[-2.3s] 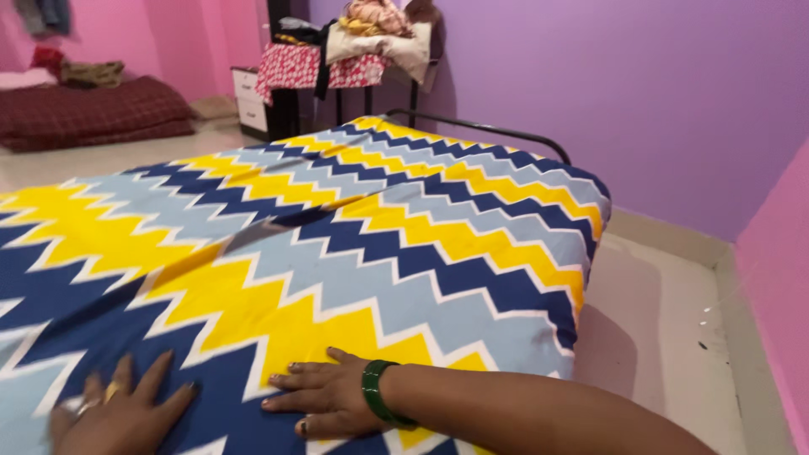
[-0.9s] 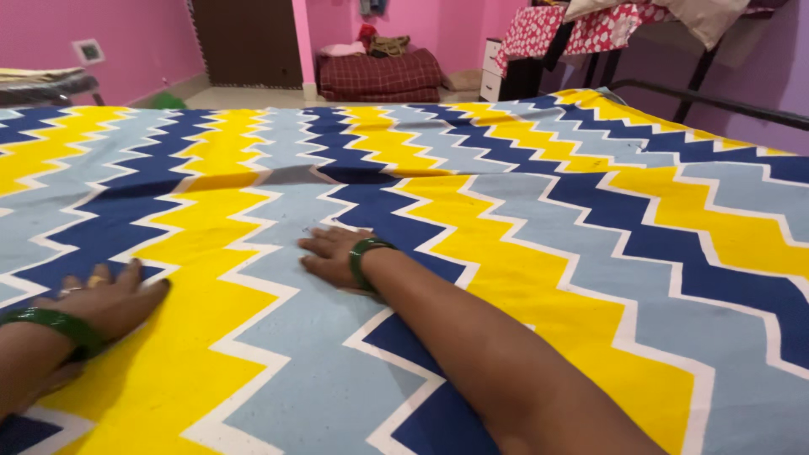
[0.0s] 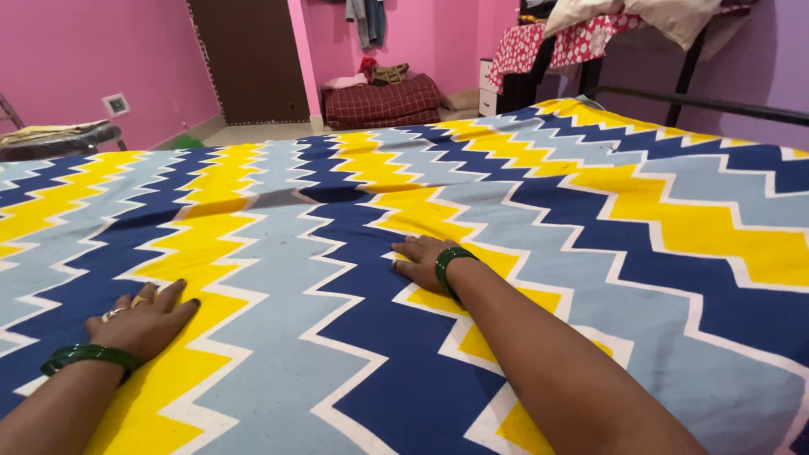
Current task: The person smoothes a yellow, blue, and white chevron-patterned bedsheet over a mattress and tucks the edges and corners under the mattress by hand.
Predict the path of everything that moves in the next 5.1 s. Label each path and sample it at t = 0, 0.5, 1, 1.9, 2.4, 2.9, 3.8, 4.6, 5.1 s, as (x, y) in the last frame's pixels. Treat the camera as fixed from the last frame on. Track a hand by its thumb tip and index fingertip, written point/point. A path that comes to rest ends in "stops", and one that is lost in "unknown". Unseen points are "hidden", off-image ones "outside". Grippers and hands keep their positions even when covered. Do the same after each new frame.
yellow, blue and white chevron bedsheet: (398, 240) (411, 242) (417, 242) (385, 229) (295, 258) (195, 304) (100, 337) (55, 367) (42, 357)
left hand: (194, 310)/(179, 287) (189, 312)/(172, 287) (176, 317)/(163, 294) (205, 314)/(189, 286) (207, 314)/(202, 285) outside/(218, 407) outside/(142, 451) outside outside
right hand: (393, 268)/(393, 248) (402, 266)/(399, 248) (451, 237)/(465, 222) (487, 235)/(498, 220) (274, 350)/(269, 322) outside outside outside outside

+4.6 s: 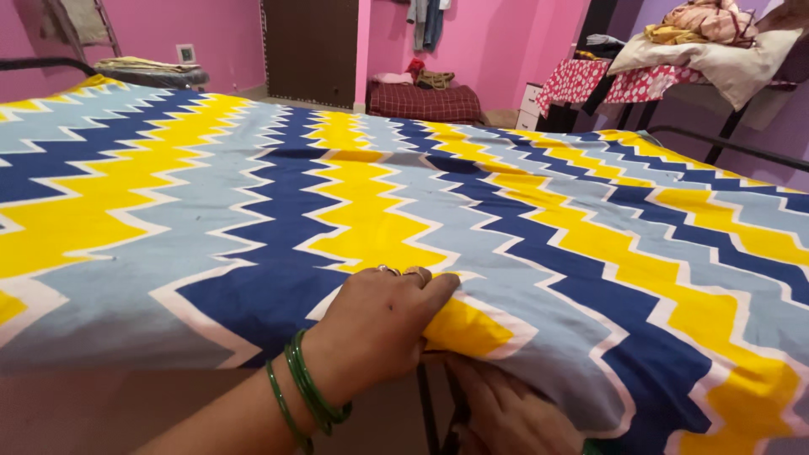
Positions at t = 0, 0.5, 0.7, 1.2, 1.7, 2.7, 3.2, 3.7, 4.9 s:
yellow, blue and white chevron bedsheet: (404, 227) (395, 220) (414, 230) (487, 228) (562, 240) (595, 247) (584, 240) (572, 235) (564, 238)
left hand: (421, 328)/(450, 284) (419, 348)/(442, 285) (425, 348)/(459, 300) (433, 350)/(467, 287) (453, 356)/(516, 271) (474, 374)/(528, 292) (483, 375)/(525, 282) (519, 345)/(554, 292) (545, 367)/(612, 298)
right hand: (463, 423)/(453, 360) (422, 406)/(431, 328) (422, 393)/(431, 331) (438, 388)/(454, 347) (447, 406)/(450, 366) (565, 427)/(574, 334) (584, 396)/(583, 307) (608, 347)/(593, 312) (656, 349)/(635, 300)

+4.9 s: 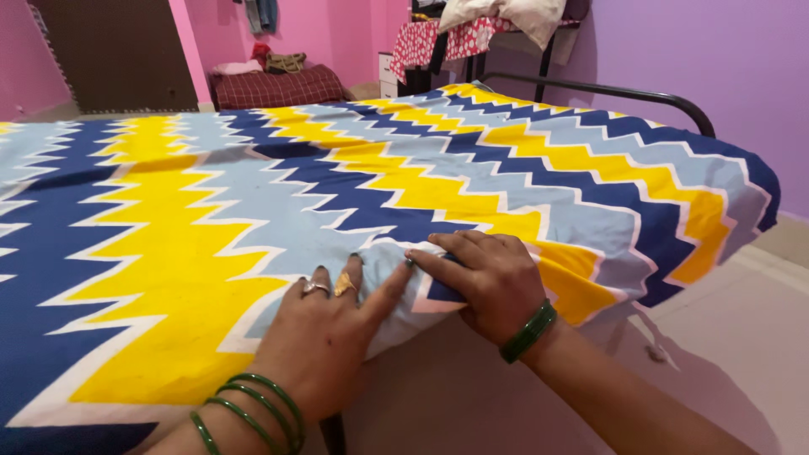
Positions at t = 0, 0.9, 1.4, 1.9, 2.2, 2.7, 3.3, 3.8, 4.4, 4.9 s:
yellow, blue and white chevron bedsheet: (341, 209) (315, 201) (306, 196) (317, 208) (341, 200) (335, 200) (318, 193) (324, 197) (292, 195) (263, 208)
left hand: (355, 341)/(395, 254) (396, 344)/(414, 249) (400, 340)/(430, 249) (405, 334)/(434, 256) (401, 316)/(435, 257) (409, 322)/(443, 248) (365, 371)/(386, 255) (359, 370)/(393, 262) (282, 323)/(298, 222) (242, 339)/(250, 260)
right hand: (452, 286)/(417, 250) (478, 300)/(460, 224) (493, 283)/(501, 210) (500, 299)/(481, 228) (474, 229)/(490, 223) (494, 228)/(508, 228) (515, 314)/(527, 236) (558, 261)/(535, 245) (520, 229)/(494, 199) (425, 238)/(422, 222)

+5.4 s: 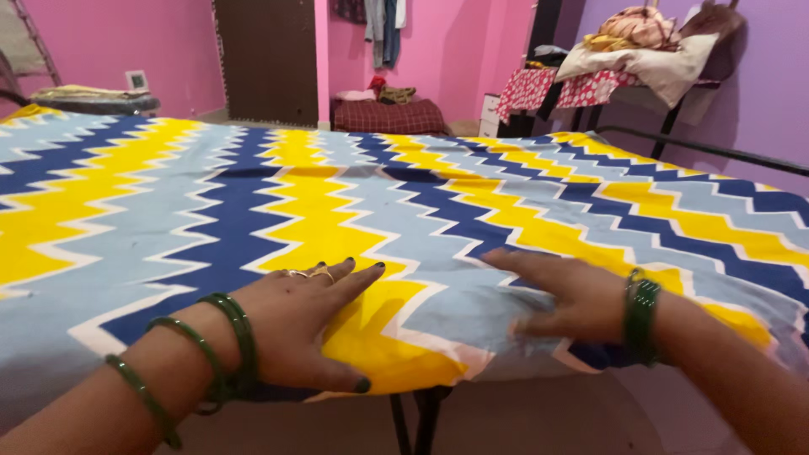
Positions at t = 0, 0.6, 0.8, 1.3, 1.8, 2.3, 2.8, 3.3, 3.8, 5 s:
yellow, blue and white chevron bedsheet: (404, 240) (384, 238) (372, 233) (345, 239) (287, 235) (222, 242) (204, 249) (199, 243) (192, 239) (307, 242)
left hand: (356, 385)/(377, 266) (346, 346)/(380, 282) (343, 348)/(382, 298) (328, 365)/(327, 276) (256, 340)/(243, 279) (154, 336)/(167, 264) (112, 418)/(177, 318) outside/(11, 267) (88, 321)/(92, 292) (314, 360)/(308, 348)
right hand: (531, 330)/(495, 261) (458, 327)/(420, 281) (469, 348)/(420, 302) (384, 354)/(362, 294) (362, 364)/(340, 285) (238, 378)/(213, 300) (280, 394)/(214, 311) (255, 382)/(195, 328) (236, 416)/(201, 324) (383, 360)/(392, 345)

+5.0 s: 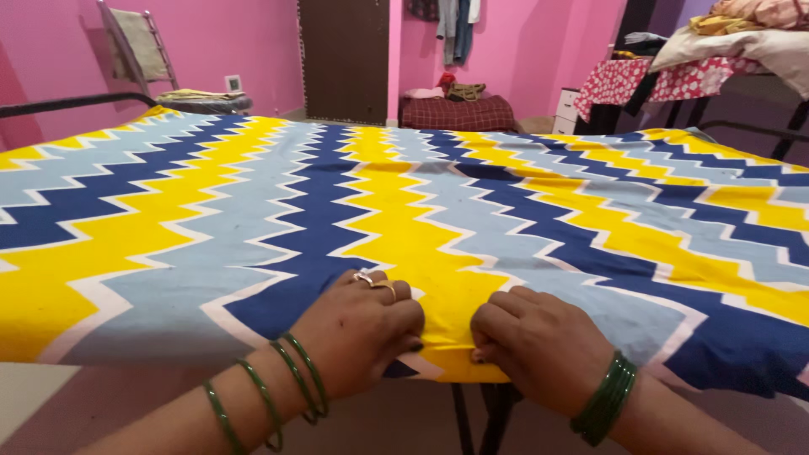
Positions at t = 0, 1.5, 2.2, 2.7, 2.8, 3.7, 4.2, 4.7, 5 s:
yellow, blue and white chevron bedsheet: (411, 234) (670, 258) (743, 252) (775, 262) (765, 262) (719, 251) (680, 229) (617, 231) (610, 229)
left hand: (415, 346)/(410, 334) (640, 371)/(630, 353) (663, 422)/(668, 297) (736, 448)/(742, 315) (754, 452)/(765, 320) outside outside (681, 372)/(667, 294) (691, 382)/(677, 298)
right hand: (479, 354)/(489, 341) (780, 374)/(788, 362) outside outside outside outside outside outside/(798, 272) (718, 300)/(685, 283)

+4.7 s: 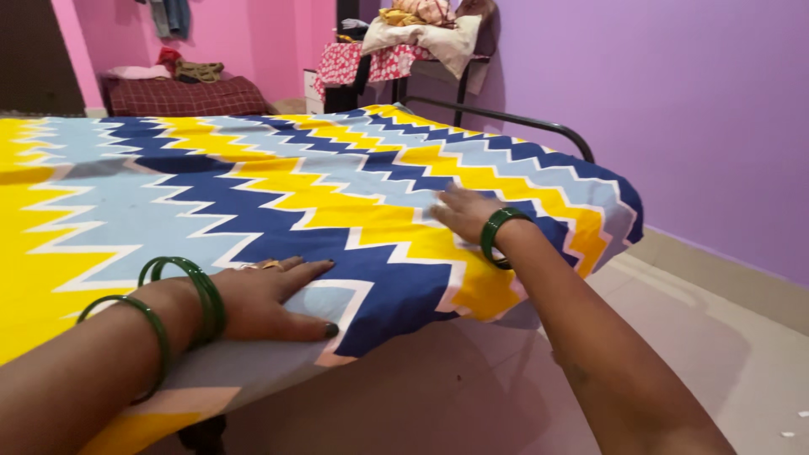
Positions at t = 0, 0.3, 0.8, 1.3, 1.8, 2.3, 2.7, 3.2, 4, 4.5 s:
yellow, blue and white chevron bedsheet: (284, 215) (272, 215) (237, 228) (182, 235) (52, 258) outside outside outside outside outside
left hand: (325, 333)/(328, 262) (332, 339)/(333, 264) (343, 338)/(338, 265) (91, 271)/(106, 261) outside outside outside outside outside outside
right hand: (456, 237)/(429, 214) (374, 253)/(363, 244) (415, 219)/(425, 203) (302, 227)/(313, 207) (194, 261)/(202, 230) (157, 421)/(58, 324) (190, 401)/(74, 340) (179, 376)/(131, 336) outside outside

